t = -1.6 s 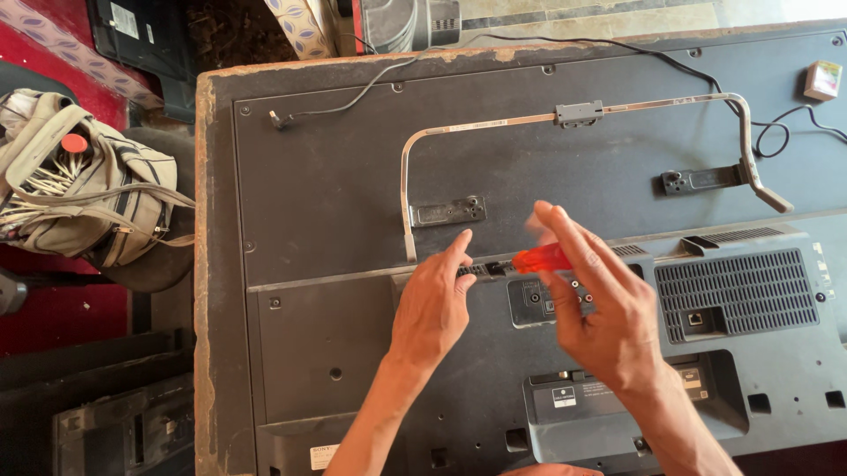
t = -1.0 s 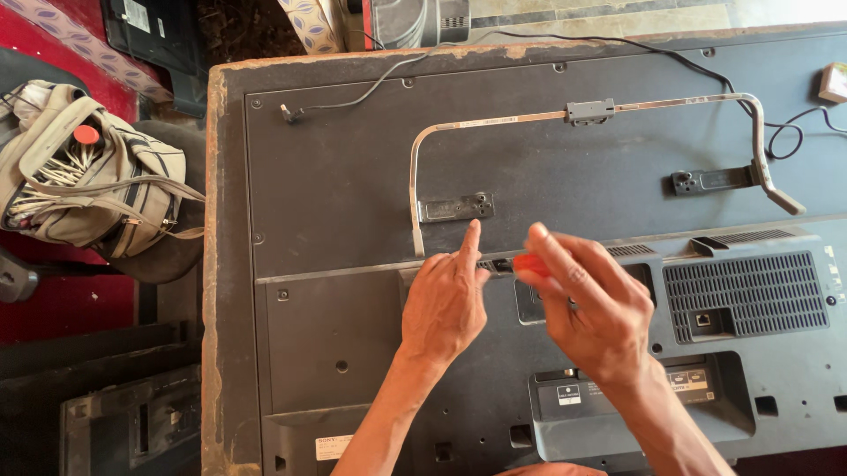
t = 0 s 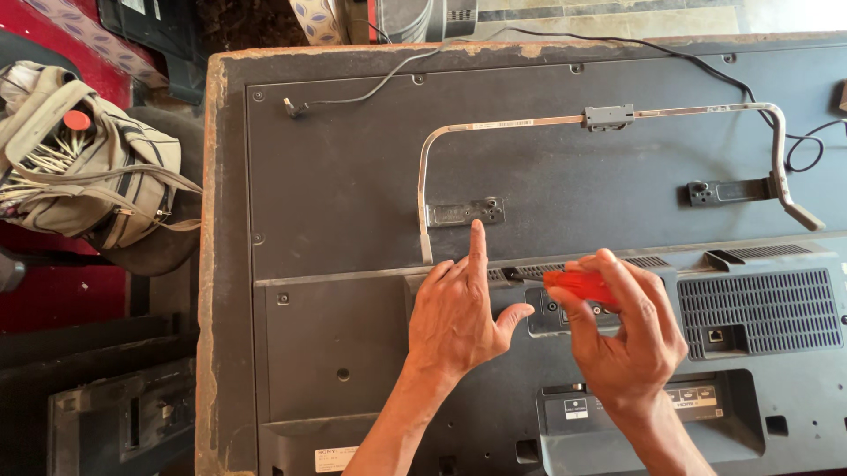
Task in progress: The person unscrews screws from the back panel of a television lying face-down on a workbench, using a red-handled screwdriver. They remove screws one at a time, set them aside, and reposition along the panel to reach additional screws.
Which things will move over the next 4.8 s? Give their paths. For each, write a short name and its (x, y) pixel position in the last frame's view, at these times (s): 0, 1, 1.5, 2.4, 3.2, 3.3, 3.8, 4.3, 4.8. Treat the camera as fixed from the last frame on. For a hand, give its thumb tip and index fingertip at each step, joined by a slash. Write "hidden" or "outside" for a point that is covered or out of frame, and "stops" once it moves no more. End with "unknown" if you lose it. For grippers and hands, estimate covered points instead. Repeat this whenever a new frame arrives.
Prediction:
red-handled screwdriver: (566, 282) (553, 273) (551, 275) (552, 274) (552, 275) (550, 275) (556, 278) (552, 280) (543, 291)
right hand: (561, 281)/(602, 251) (555, 279)/(580, 246) (544, 275)/(573, 239) (540, 278)/(574, 244) (536, 279)/(565, 244) (543, 283)/(565, 249) (540, 283)/(570, 247) (546, 283)/(563, 249) (538, 283)/(557, 250)

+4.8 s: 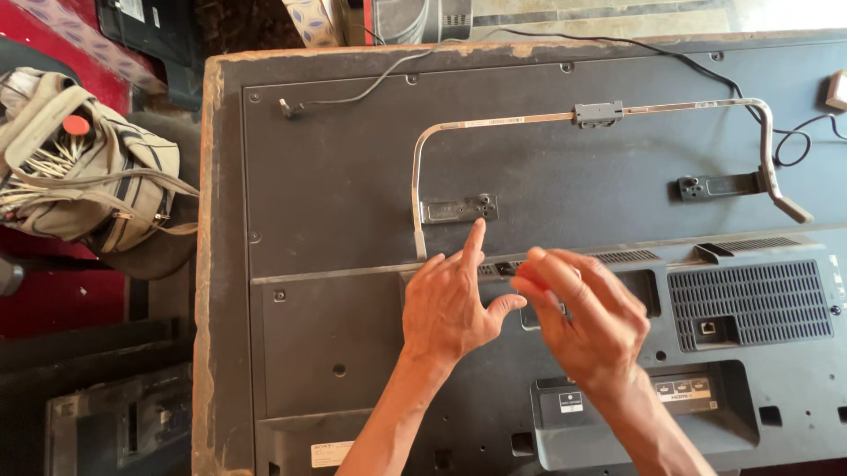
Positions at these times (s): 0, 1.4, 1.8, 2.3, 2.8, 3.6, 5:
red-handled screwdriver: (529, 276) (538, 279) (543, 288) (542, 289) outside outside outside
left hand: (524, 306)/(474, 218) (523, 311)/(478, 233) (526, 318)/(481, 242) (525, 314)/(492, 270) (646, 322)/(604, 279) outside/(836, 240) outside
right hand: (525, 269)/(541, 235) (541, 276)/(544, 236) (539, 283)/(552, 244) (554, 287)/(544, 259) outside outside outside

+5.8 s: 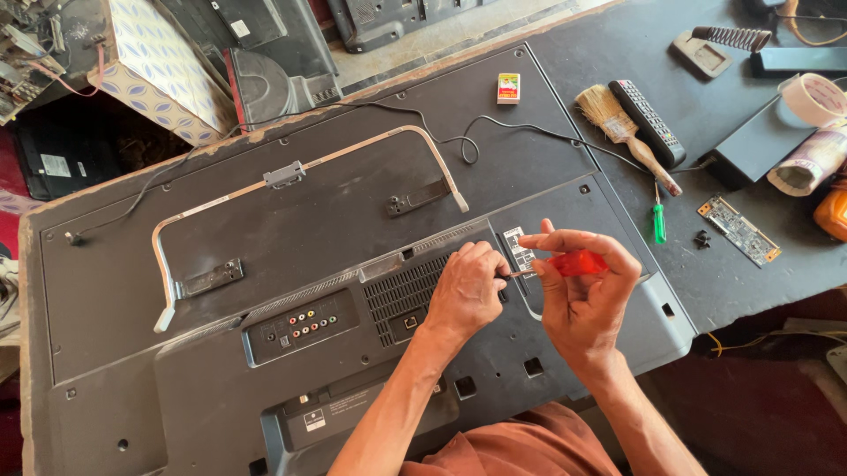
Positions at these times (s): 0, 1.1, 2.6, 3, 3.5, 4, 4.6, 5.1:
red-handled screwdriver: (566, 266) (517, 287) (513, 295) (524, 287) (527, 285) (532, 286) (587, 284) (534, 267)
left hand: (502, 285)/(503, 278) (500, 291)/(496, 284) (496, 296)/(493, 283) (495, 297)/(495, 284) (495, 285)/(495, 281) (496, 284)/(496, 280) (499, 272)/(496, 271) (372, 217)/(377, 216)
right hand: (537, 261)/(582, 237) (513, 285)/(513, 251) (519, 293)/(534, 251) (525, 288)/(540, 248) (531, 288)/(548, 242) (542, 284)/(556, 247) (602, 284)/(620, 250) (555, 267)/(565, 234)

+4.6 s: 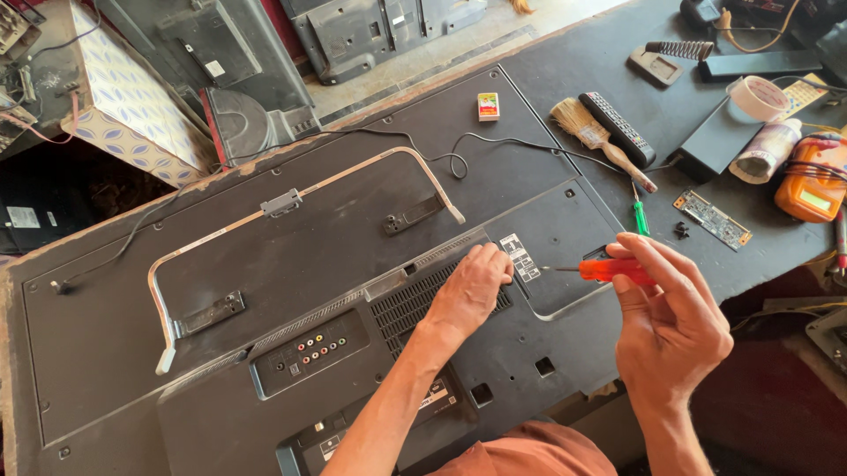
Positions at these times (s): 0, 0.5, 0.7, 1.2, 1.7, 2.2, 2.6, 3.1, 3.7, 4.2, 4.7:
red-handled screwdriver: (602, 270) (551, 260) (515, 242) (429, 228) (398, 211) (384, 201) (384, 205) (381, 215) (381, 220) (380, 224) (367, 237)
small screw: hidden (386, 236) (373, 239) (387, 249) (379, 247) (377, 247) (381, 249) (387, 256) (390, 255) hidden hidden
left hand: (507, 275)/(504, 273) (382, 232)/(387, 231) (368, 237)/(371, 234) (378, 244)/(384, 244) (374, 247)/(380, 243) (374, 244)/(378, 241) (374, 254)/(382, 243) (375, 262)/(390, 249) (374, 260)/(390, 248) (374, 258)/(389, 247) (367, 261)/(388, 243)
right hand: (615, 269)/(629, 234) (570, 258)/(577, 226) (538, 243)/(540, 209) (451, 217)/(459, 193) (416, 205)/(429, 186) (407, 196)/(408, 175) (400, 197)/(401, 178) (392, 206)/(392, 185) (391, 214)/(389, 194) (389, 219)/(385, 200) (369, 244)/(356, 203)

